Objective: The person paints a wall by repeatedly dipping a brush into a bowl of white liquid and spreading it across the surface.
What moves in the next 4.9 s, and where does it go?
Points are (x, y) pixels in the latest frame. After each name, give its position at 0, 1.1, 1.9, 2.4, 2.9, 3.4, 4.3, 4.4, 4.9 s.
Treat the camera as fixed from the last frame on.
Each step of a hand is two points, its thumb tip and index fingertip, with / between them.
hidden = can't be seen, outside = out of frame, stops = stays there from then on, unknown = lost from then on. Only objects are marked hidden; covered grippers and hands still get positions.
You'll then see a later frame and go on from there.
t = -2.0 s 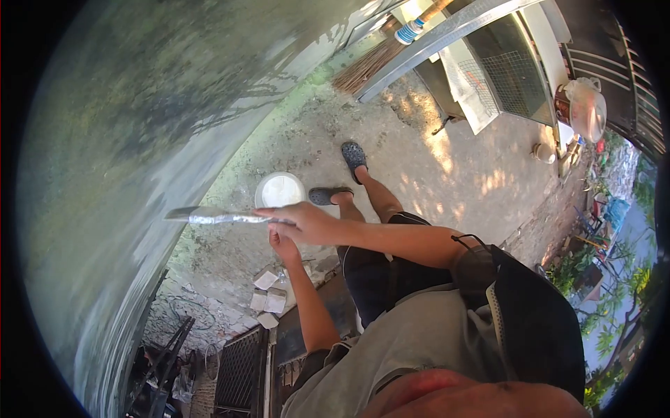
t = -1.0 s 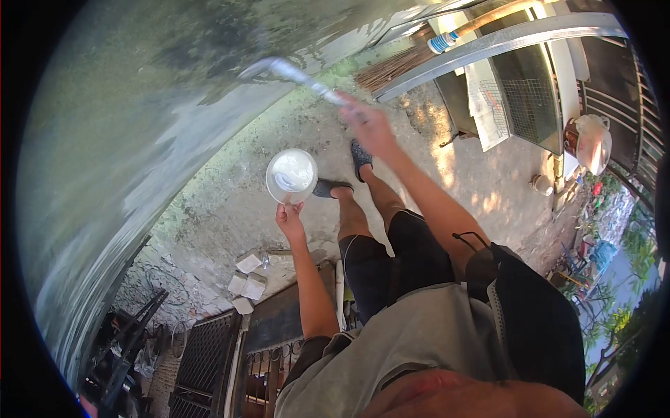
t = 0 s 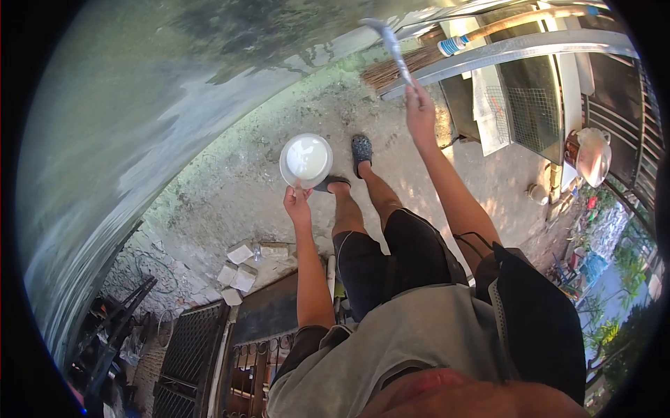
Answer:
clear plastic bowl: (306, 161) (311, 154) (324, 146) (322, 145) (329, 149) (331, 147) (334, 151) (335, 152) (328, 154)
paint-stained paintbrush: (395, 50) (468, 56) (342, 71) (441, 33) (386, 52) (450, 34) (424, 37) (389, 59) (444, 52)
left hand: (297, 185)/(303, 191) (302, 177)/(306, 184) (311, 168)/(316, 169) (309, 167)/(315, 163) (317, 171)/(321, 167) (318, 168)/(321, 160) (320, 173)/(325, 171) (321, 173)/(326, 171) (315, 176)/(319, 171)
right hand: (409, 90)/(409, 80) (460, 69)/(458, 68) (377, 100)/(371, 84) (435, 52)/(439, 48) (408, 79)/(405, 65) (443, 45)/(451, 40) (416, 57)/(424, 47) (395, 84)/(398, 69) (436, 69)/(440, 64)

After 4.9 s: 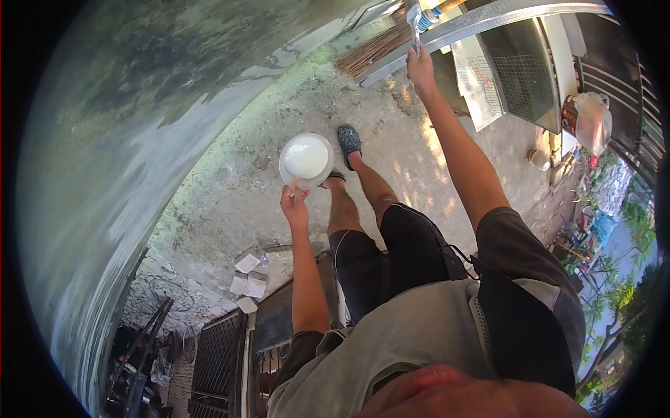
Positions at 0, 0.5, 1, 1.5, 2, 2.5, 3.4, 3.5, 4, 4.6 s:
clear plastic bowl: (307, 161) (303, 176) (286, 190) (279, 197) (282, 187) (280, 192) (277, 192) (264, 208) (259, 213) (261, 231)
paint-stained paintbrush: (415, 29) (253, 131) (295, 86) (316, 91) (196, 245) (279, 105) (184, 248) (189, 198) (174, 214) (276, 150)
left hand: (297, 186)/(301, 180) (294, 201)/(297, 199) (278, 214)/(280, 206) (273, 221)/(276, 217) (275, 219)/(277, 216) (274, 216)/(275, 210) (270, 222)/(271, 218) (270, 224)/(272, 220) (265, 231)/(267, 227) (259, 253)/(261, 249)
right hand: (408, 49)/(413, 43) (291, 144)/(280, 130) (306, 121)/(309, 107) (330, 126)/(332, 115) (235, 228)/(224, 217) (288, 157)/(294, 142) (220, 245)/(209, 235) (227, 217)/(219, 203) (213, 250)/(206, 228) (277, 211)/(285, 185)

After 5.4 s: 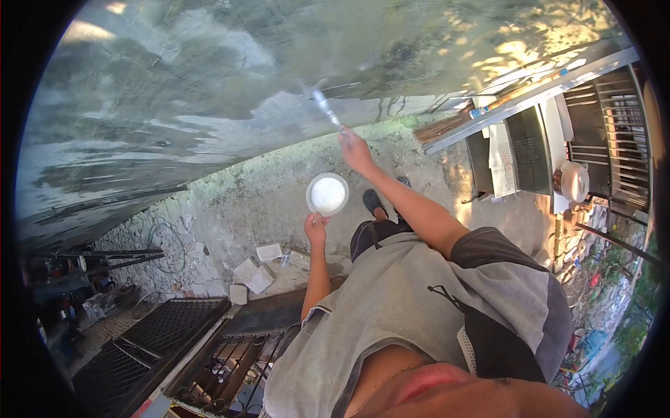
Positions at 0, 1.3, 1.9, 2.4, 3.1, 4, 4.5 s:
clear plastic bowl: (328, 194) (317, 193) (314, 200) (318, 192) (316, 208) (310, 207) (312, 205)
paint-stained paintbrush: (329, 112) (450, 119) (334, 107) (425, 125) (397, 124) (356, 113) hidden
left hand: (318, 213)/(322, 213) (308, 214)/(312, 211) (306, 221)/(311, 219) (309, 212)/(313, 211) (310, 229)/(314, 229) (304, 228)/(308, 226) (306, 227)/(309, 225)
right hand: (342, 138)/(342, 128) (434, 137)/(438, 137) (350, 129)/(351, 126) (419, 140)/(418, 144) (383, 136)/(384, 140) (350, 130)/(353, 134) (367, 135)/(365, 143)

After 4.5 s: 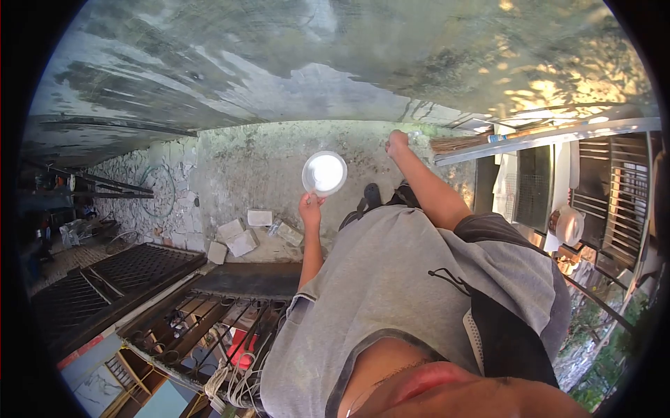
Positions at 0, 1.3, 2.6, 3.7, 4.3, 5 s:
clear plastic bowl: (325, 173) (344, 157) (348, 148) (350, 151) (351, 153) (379, 152)
paint-stained paintbrush: hidden (381, 151) (379, 143) (380, 146) (383, 148) (408, 154)
left hand: (314, 193)/(316, 192) (330, 174)/(335, 174) (332, 166)/(337, 165) (333, 167)/(338, 168) (334, 169)/(339, 168) (361, 165)/(365, 167)
right hand: (394, 124)/(390, 131) (416, 144)/(412, 155) (430, 152)/(447, 143) (445, 184)/(442, 186) (436, 179)/(442, 185) (430, 151)/(437, 147)

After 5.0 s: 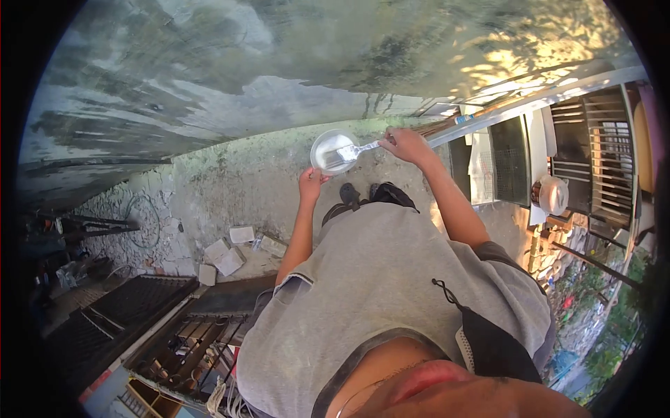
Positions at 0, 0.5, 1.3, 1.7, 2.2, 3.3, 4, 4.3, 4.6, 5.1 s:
clear plastic bowl: (335, 153) (359, 152) (389, 154) (375, 144) (324, 147) (211, 177) (213, 166) (216, 166) (222, 164) (214, 177)
paint-stained paintbrush: (359, 149) (389, 149) (423, 164) (417, 156) (366, 151) (234, 59) (295, 116) (236, 46) (210, 20) (280, 87)
left hand: (318, 168)/(323, 169) (342, 167)/(348, 168) (372, 166)/(376, 170) (359, 160)/(364, 161) (308, 162)/(313, 161) (207, 196)/(210, 193) (207, 185)/(211, 183) (210, 185)/(214, 183) (214, 182)/(218, 181) (210, 196)/(214, 194)
right hand: (381, 143)/(390, 138) (407, 137)/(418, 123) (442, 176)/(446, 172) (438, 164)/(440, 173) (386, 153)/(397, 165) (243, 99)/(255, 94) (296, 126)/(306, 127) (238, 75)/(254, 72) (206, 51)/(225, 44) (278, 103)/(288, 109)

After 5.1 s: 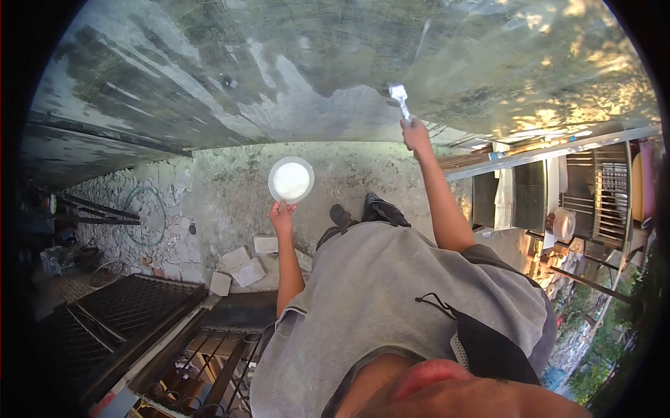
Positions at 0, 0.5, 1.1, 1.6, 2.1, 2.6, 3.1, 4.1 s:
clear plastic bowl: (291, 180) (297, 169) (296, 178) (290, 174) (282, 186) (296, 181) (309, 205) (252, 177)
paint-stained paintbrush: (403, 106) (511, 40) (408, 66) outside (406, 44) (422, 2) (431, 205) (319, 80)
left hand: (283, 201)/(287, 199) (286, 190)/(292, 189) (286, 198)/(291, 196) (282, 197)/(287, 195) (275, 208)/(280, 207) (289, 204)/(294, 202) (301, 229)/(308, 231) (239, 199)/(245, 199)
right hand: (402, 120)/(404, 128) (496, 58)/(495, 62) (417, 87)/(414, 89) (416, 33)/(398, 32) (411, 66)/(400, 66) (422, 47)/(402, 43) (425, 213)/(422, 218) (331, 113)/(326, 128)

